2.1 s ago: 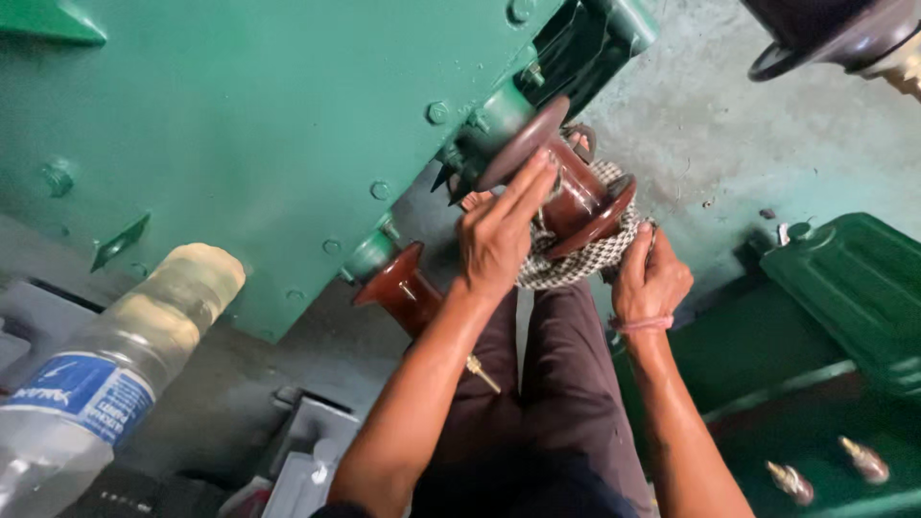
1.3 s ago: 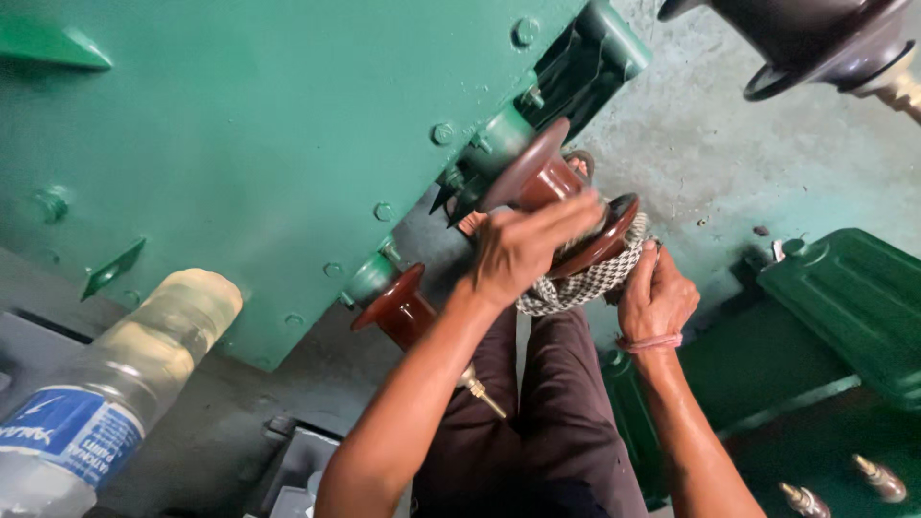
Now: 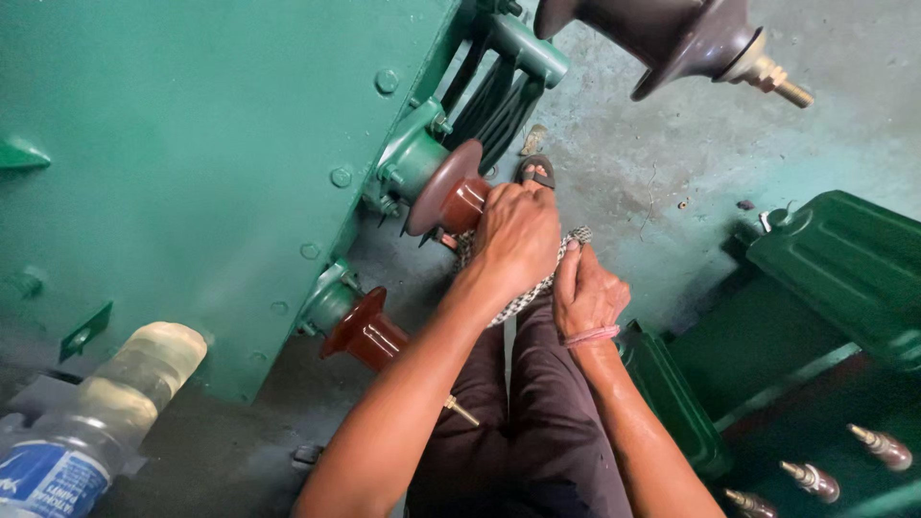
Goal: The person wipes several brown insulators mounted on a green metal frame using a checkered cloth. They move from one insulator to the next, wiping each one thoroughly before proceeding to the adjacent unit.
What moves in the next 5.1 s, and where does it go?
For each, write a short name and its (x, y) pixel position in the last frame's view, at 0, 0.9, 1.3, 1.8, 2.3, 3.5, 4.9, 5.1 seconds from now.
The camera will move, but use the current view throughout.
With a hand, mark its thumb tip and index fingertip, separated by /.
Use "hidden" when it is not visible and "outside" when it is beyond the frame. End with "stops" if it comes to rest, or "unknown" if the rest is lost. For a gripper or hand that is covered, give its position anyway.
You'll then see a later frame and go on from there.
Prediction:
black-and-white checkered cloth: (535, 291) (495, 298) (558, 201) (534, 296) (532, 296) (480, 294) (551, 229) (551, 244)
left hand: (559, 232)/(546, 204) (427, 273)/(418, 255) (471, 226)/(473, 207) (458, 280)/(453, 238) (458, 278)/(462, 237) (461, 213)/(483, 187) (476, 217)/(480, 195) (467, 204)/(494, 188)
right hand: (573, 251)/(574, 268) (590, 245)/(588, 260) (588, 247)/(587, 252) (586, 255)/(585, 266) (578, 260)/(578, 266) (562, 246)/(565, 259) (579, 253)/(577, 271) (582, 256)/(578, 269)

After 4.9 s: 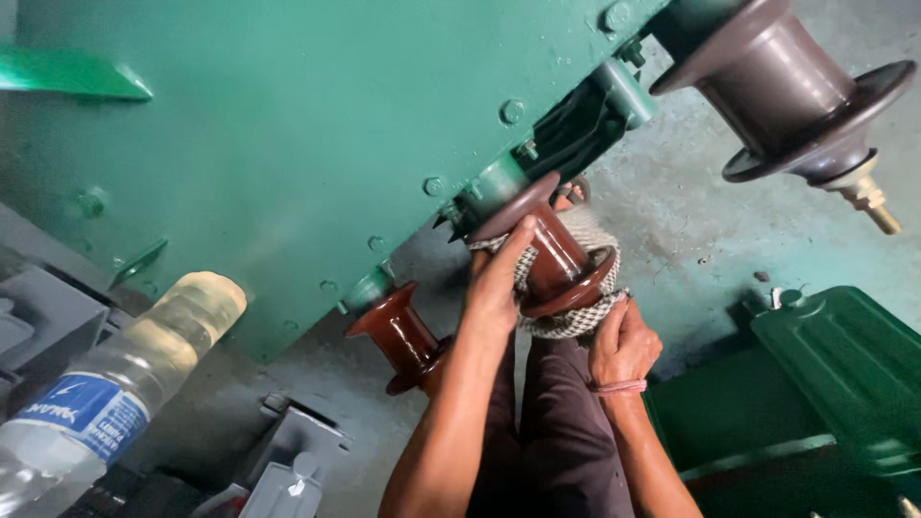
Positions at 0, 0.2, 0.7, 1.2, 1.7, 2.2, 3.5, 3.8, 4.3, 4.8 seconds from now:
black-and-white checkered cloth: (597, 266) (594, 282) (563, 294) (531, 309) (566, 307) (573, 326) (529, 301) (508, 317) (495, 302) (491, 277)
left hand: (531, 239)/(533, 213) (527, 225)/(551, 213) (616, 286)/(595, 217) (608, 279)/(595, 227) (583, 286)/(621, 224) (546, 293)/(542, 270) (584, 315)/(580, 306) (570, 297)/(564, 280) (523, 203)/(563, 161) (519, 201)/(557, 158)
right hand: (619, 296)/(609, 311) (621, 300)/(610, 309) (607, 297)/(600, 299) (593, 298)/(589, 304) (583, 301)/(582, 308) (565, 363)/(571, 364) (512, 383)/(520, 401) (505, 383)/(513, 403) (492, 366)/(508, 384) (487, 344)/(497, 366)

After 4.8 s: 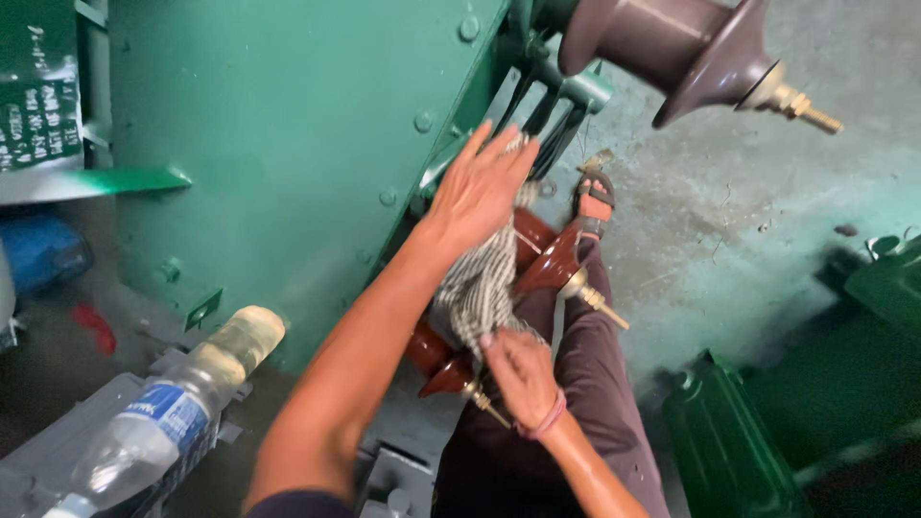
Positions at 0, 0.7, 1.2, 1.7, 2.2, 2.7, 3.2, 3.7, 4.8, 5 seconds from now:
black-and-white checkered cloth: (482, 273) (451, 338) (471, 301) (495, 234) (488, 231) (500, 234) (483, 238) (465, 255) (550, 277) (562, 235)
left hand: (495, 201)/(520, 155) (422, 264)/(418, 258) (493, 190)/(475, 178) (502, 183)/(486, 173) (493, 187)/(476, 194) (498, 184)/(483, 191) (497, 190)/(483, 182) (436, 244)/(440, 228) (487, 193)/(483, 183) (484, 140)/(461, 183)
right hand: (489, 335)/(507, 355) (438, 438)/(444, 437) (446, 403)/(461, 395) (565, 241)/(572, 258) (577, 234)/(576, 248) (578, 232)/(578, 245) (579, 228)/(579, 242) (584, 220)/(592, 209) (638, 275)/(614, 227) (670, 142)/(646, 127)

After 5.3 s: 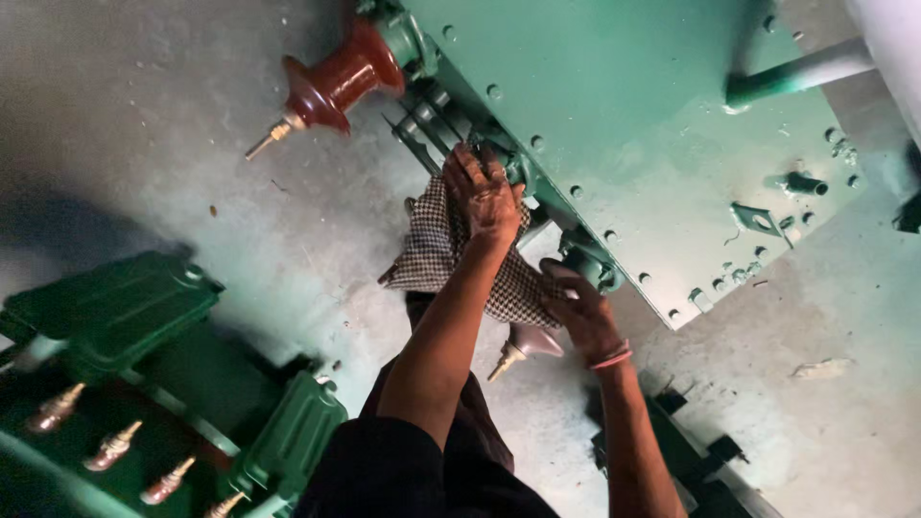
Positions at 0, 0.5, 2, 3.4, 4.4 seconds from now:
black-and-white checkered cloth: (453, 252) (488, 259) (549, 216) (538, 210) (528, 197)
left hand: (522, 195)/(482, 157) (509, 201)/(449, 152) (476, 159)/(445, 162) (473, 156)/(446, 150) (470, 161)/(448, 170)
right hand: (548, 304)/(549, 278) (549, 292)/(545, 274) (600, 189)/(601, 176) (599, 190)/(598, 186) (590, 145)/(610, 110)

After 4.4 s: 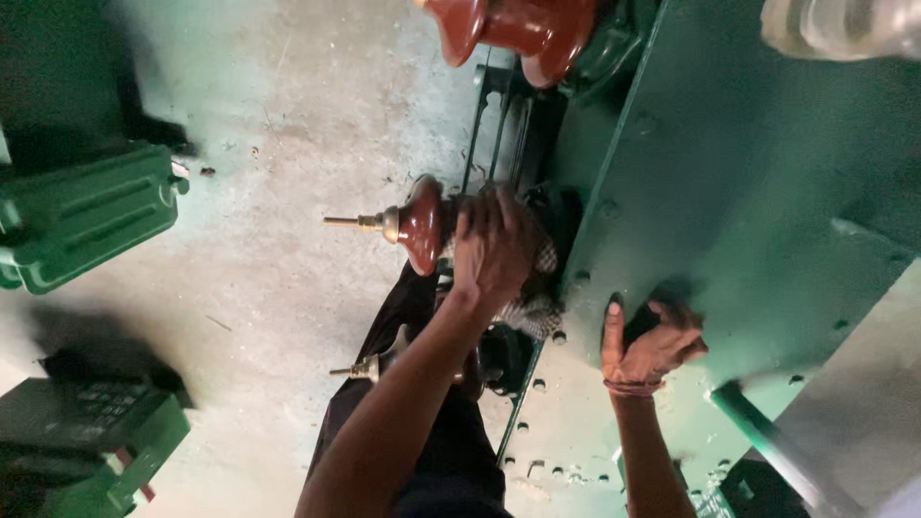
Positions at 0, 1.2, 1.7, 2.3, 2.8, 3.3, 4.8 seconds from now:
black-and-white checkered cloth: (530, 281) (480, 243) (470, 254) (465, 263) (475, 261) (487, 250) (483, 248)
left hand: (525, 202)/(500, 181) (523, 254)/(527, 213) (526, 234)/(505, 188) (496, 264)/(486, 244) (499, 220)/(494, 195) (504, 255)/(492, 222) (511, 264)/(508, 225)
right hand: (614, 303)/(656, 299) (632, 281)/(677, 277) (636, 277)/(679, 272) (647, 271)/(693, 266) (651, 276)/(696, 274) (645, 279)/(693, 275) (631, 281)/(675, 277)

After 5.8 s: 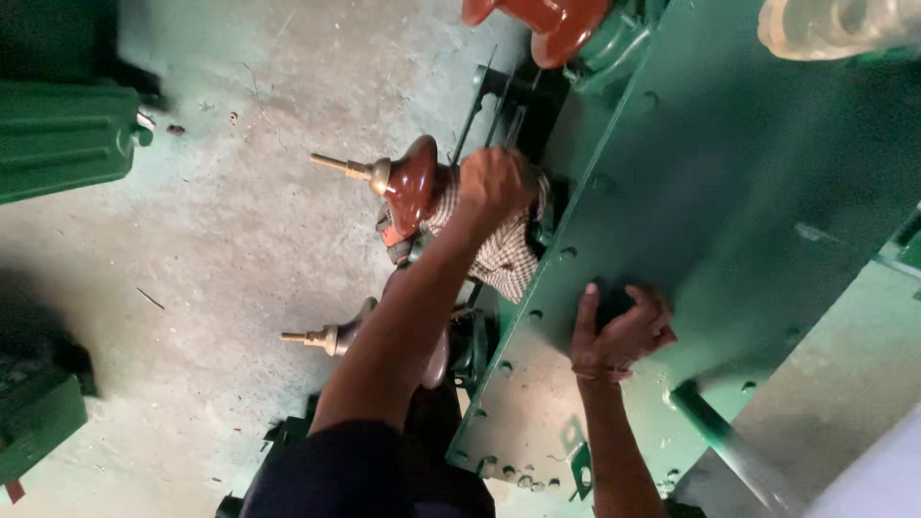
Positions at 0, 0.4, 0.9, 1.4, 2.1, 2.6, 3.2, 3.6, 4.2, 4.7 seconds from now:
black-and-white checkered cloth: (501, 242) (501, 238) (511, 242) (494, 237) (503, 224) (488, 240) (504, 254) (495, 254) (482, 248) (462, 248)
left hand: (519, 184)/(503, 164) (520, 185)/(511, 179) (514, 179)/(503, 169) (529, 181)/(514, 163) (527, 195)/(512, 159) (477, 241)/(459, 214) (484, 203)/(486, 189) (481, 169)/(481, 158) (497, 262)/(485, 236) (514, 243)/(514, 229)
right hand: (593, 285)/(632, 287) (593, 289)/(632, 289) (594, 291)/(634, 291) (605, 290)/(643, 289) (609, 282)/(650, 281) (619, 280)/(660, 283) (627, 285)/(670, 288) (626, 290)/(669, 293) (620, 281)/(661, 283) (612, 280)/(653, 280)

